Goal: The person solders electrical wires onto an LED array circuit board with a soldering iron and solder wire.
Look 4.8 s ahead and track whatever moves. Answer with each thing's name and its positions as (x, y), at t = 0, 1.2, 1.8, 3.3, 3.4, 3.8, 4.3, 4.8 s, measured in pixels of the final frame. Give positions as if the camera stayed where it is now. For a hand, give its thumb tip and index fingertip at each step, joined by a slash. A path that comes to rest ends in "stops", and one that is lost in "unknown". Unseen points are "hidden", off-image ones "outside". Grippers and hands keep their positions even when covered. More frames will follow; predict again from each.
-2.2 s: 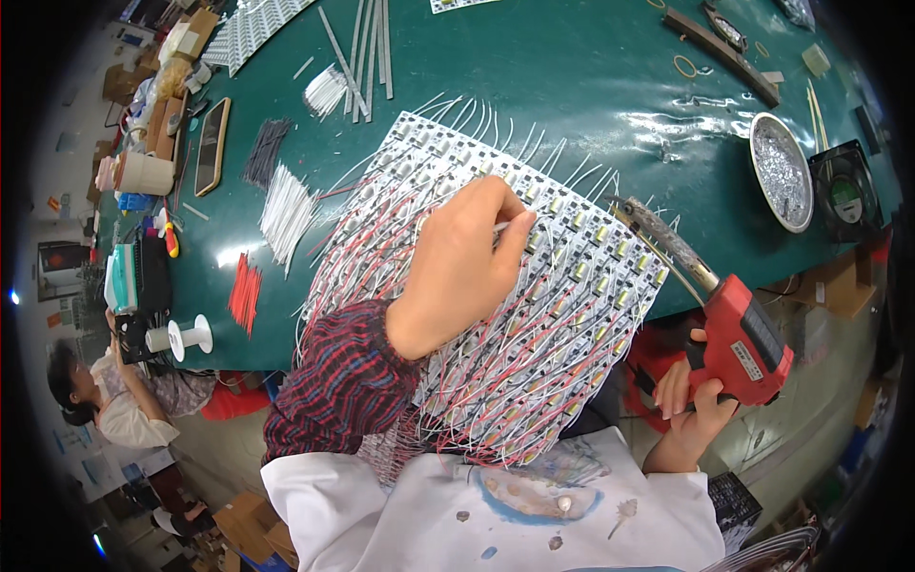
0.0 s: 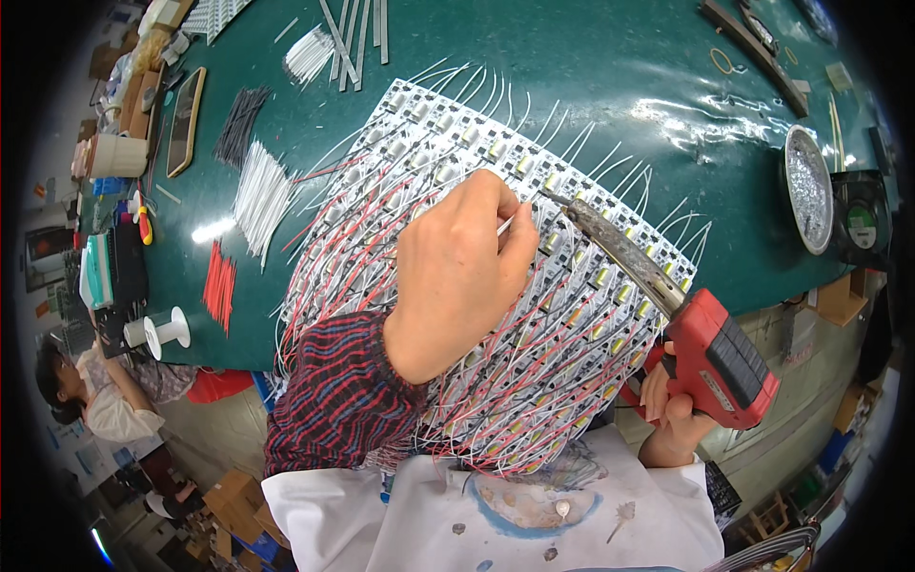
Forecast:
red soldering gun: (711, 352) (720, 360) (721, 362) (715, 376) (720, 377) (729, 383) (723, 368) (741, 372)
white wire: hidden (534, 238) (533, 239) (569, 250) (571, 250) hidden hidden hidden
right hand: (676, 404)/(658, 383) (706, 426)/(681, 351) (685, 427)/(680, 367) (689, 421)/(677, 402) (687, 421)/(676, 403) (687, 444)/(690, 361) (702, 410)/(687, 339) (707, 405)/(707, 349)

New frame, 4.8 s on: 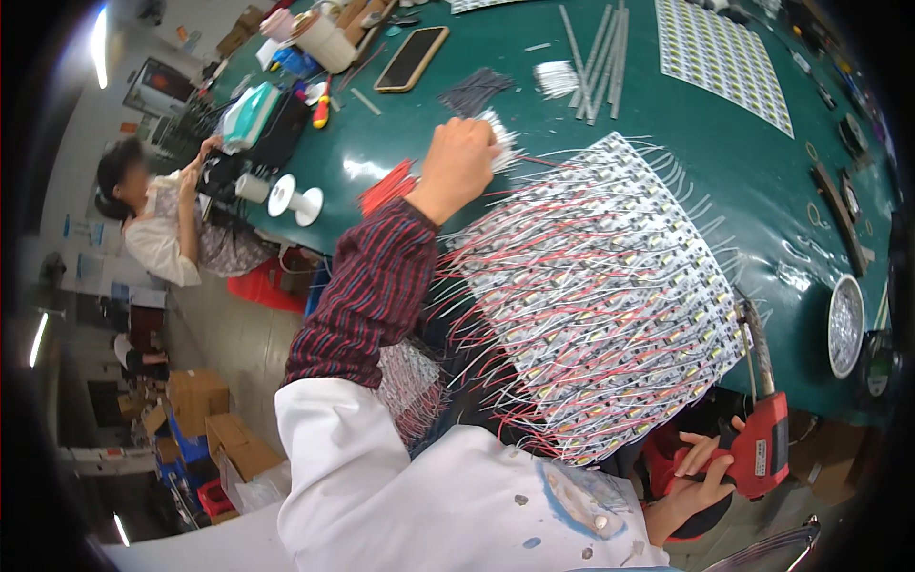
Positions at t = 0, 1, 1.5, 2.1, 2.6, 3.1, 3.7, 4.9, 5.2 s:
red soldering gun: (761, 436) (766, 466) (748, 455) (746, 462) (753, 474) (760, 485) (747, 469) (763, 479) (762, 479)
few white wires: hidden (703, 297) (692, 303) (697, 291) (702, 281) (708, 319) (706, 320) (711, 342) (698, 349)
left hand: (493, 148)/(488, 147) (696, 299)/(689, 297) (680, 305)/(674, 302) unknown
right hand: (730, 454)/(739, 415) (740, 498)/(741, 441) (727, 496)/(727, 440) (728, 491)/(728, 437) unknown

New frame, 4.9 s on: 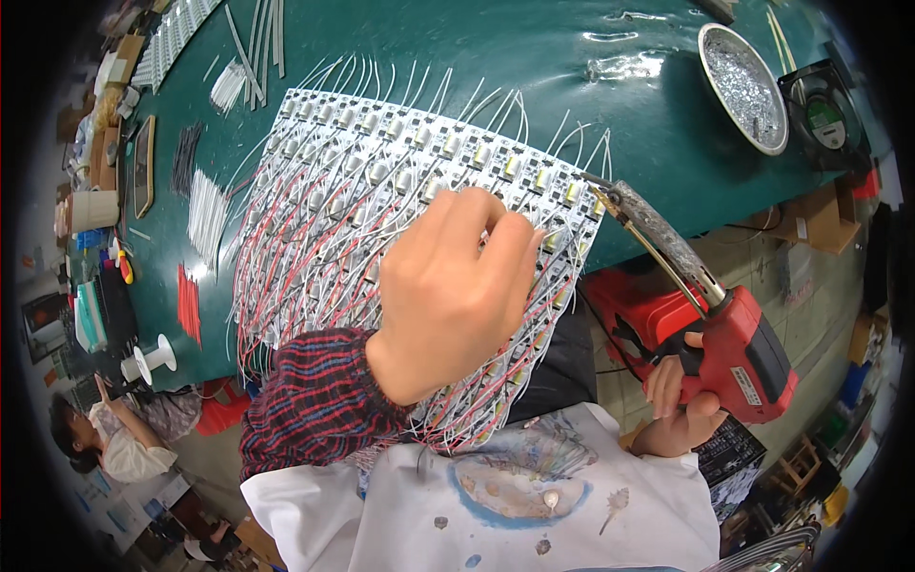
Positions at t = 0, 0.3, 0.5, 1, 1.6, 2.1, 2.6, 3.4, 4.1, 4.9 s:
red soldering gun: (741, 349) (739, 350) (742, 350) (754, 364) (727, 359) (734, 349) (732, 350) (815, 309) (755, 387) (739, 369)
few white wires: (542, 233) (538, 246) (532, 243) (547, 222) (550, 223) (547, 223) (561, 232) (583, 247) (577, 238) (579, 237)
left hand: (521, 234)/(512, 240) (522, 251)/(516, 250) (516, 252)/(510, 252) (536, 234)/(530, 239) stops
right hand: (714, 415)/(693, 324) (715, 414)/(694, 324) (715, 412)/(692, 326) (734, 428)/(708, 333) (699, 415)/(699, 354) (717, 421)/(692, 338) (708, 410)/(696, 347) (791, 348)/(779, 273) (728, 440)/(712, 353) (717, 426)/(693, 345)

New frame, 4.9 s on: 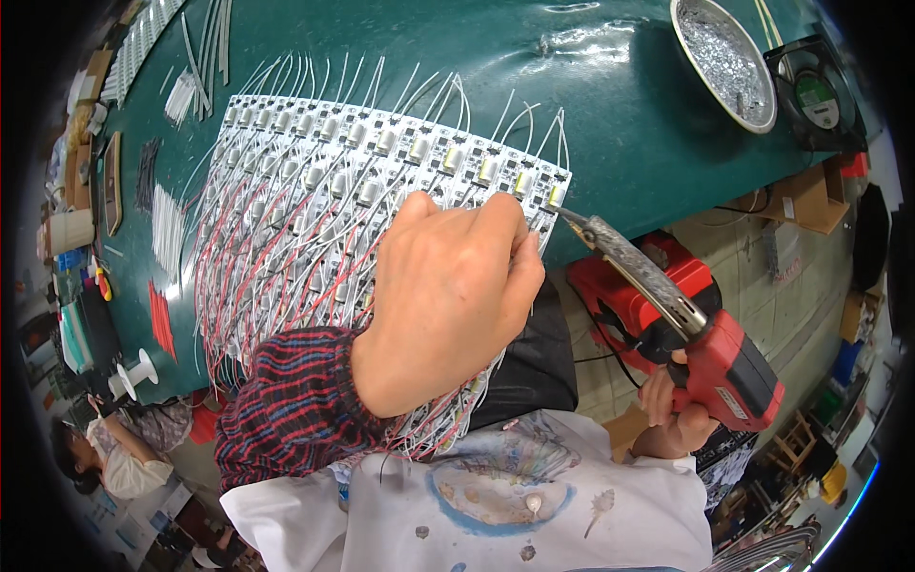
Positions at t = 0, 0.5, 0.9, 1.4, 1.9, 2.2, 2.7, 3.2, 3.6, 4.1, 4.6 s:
red soldering gun: (725, 366) (729, 362) (726, 327) (653, 310) (640, 311) (642, 312) (659, 319) (705, 205) (369, 55) (390, 57) (382, 61)
few red wires: hidden hidden hidden hidden (166, 295) (162, 295) (148, 261) (219, 129) (241, 124) (242, 128) (241, 134)
left hand: (523, 240)/(507, 255) (510, 248)/(490, 258) (181, 224)/(176, 231) (156, 296)/(151, 296) (166, 301)/(160, 293) (161, 301)/(157, 301) (151, 277)/(153, 282) (216, 137)/(213, 144) (241, 134)/(239, 150) (239, 141)/(238, 155) (239, 146)/(238, 160)
right hand: (700, 429)/(673, 338) (704, 426)/(683, 326) (702, 385)/(678, 299) (641, 364)/(614, 289) (622, 367)/(590, 299) (619, 370)/(591, 300) (626, 381)/(606, 299) (529, 445)/(602, 143) (356, 148)/(387, 150) (366, 160)/(402, 137) (365, 144)/(399, 132)

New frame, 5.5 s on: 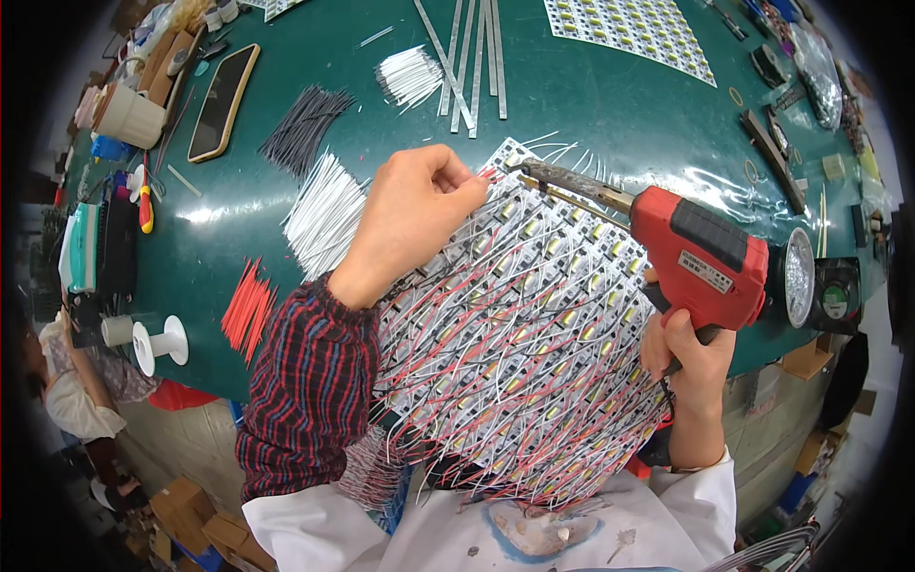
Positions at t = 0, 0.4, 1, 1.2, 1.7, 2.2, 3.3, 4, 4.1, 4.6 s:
red soldering gun: (695, 256) (735, 281) (711, 284) (707, 280) (695, 286) (700, 283) (760, 325) (719, 303) (719, 303) (709, 302)
few red wires: (485, 174) (464, 131) (507, 196) (507, 197) (507, 196) hidden (431, 177) (523, 216) stops
left hand: (480, 186)/(463, 195) (457, 150)/(450, 157) (514, 198)/(492, 208) stops
right hand: (666, 312)/(662, 288) (703, 333)/(691, 315) (678, 340)/(678, 307) (678, 335)/(675, 309) (656, 344)/(667, 301) (662, 342)/(672, 296) (742, 369)/(721, 322) (697, 359)/(691, 318) (697, 358)/(689, 319) (673, 357)/(678, 328)

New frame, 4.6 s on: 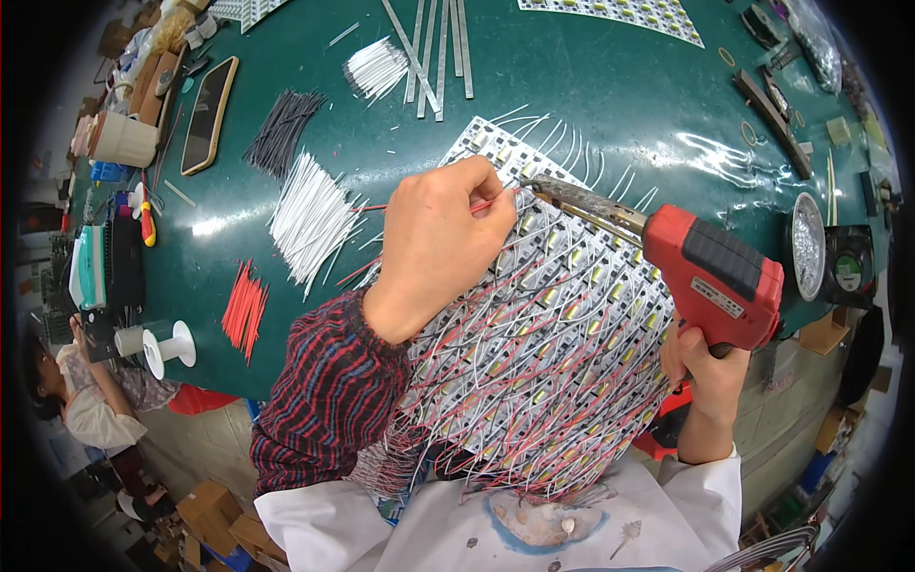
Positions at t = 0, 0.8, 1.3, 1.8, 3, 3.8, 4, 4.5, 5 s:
red soldering gun: (708, 275) (757, 312) (729, 295) (724, 290) (734, 305) (787, 362) (792, 374) (826, 384) (805, 392)
few red wires: (499, 196) (421, 204) (519, 216) (521, 216) (516, 218) hidden hidden hidden hidden
left hand: (509, 195)/(489, 202) (435, 204)/(415, 209) (532, 211)/(512, 217) (530, 214)/(510, 223) (524, 210)/(503, 219) (572, 206)/(566, 209) (521, 189)/(518, 195) (466, 188)/(476, 190) (598, 178)/(602, 198)
right hand: (670, 336)/(675, 305) (733, 366)/(722, 303) (721, 351)/(695, 306) (709, 345)/(692, 309) (706, 366)/(707, 305) (773, 415)/(743, 356) (783, 425)/(750, 368) (812, 421)/(790, 375) (794, 428)/(764, 385)

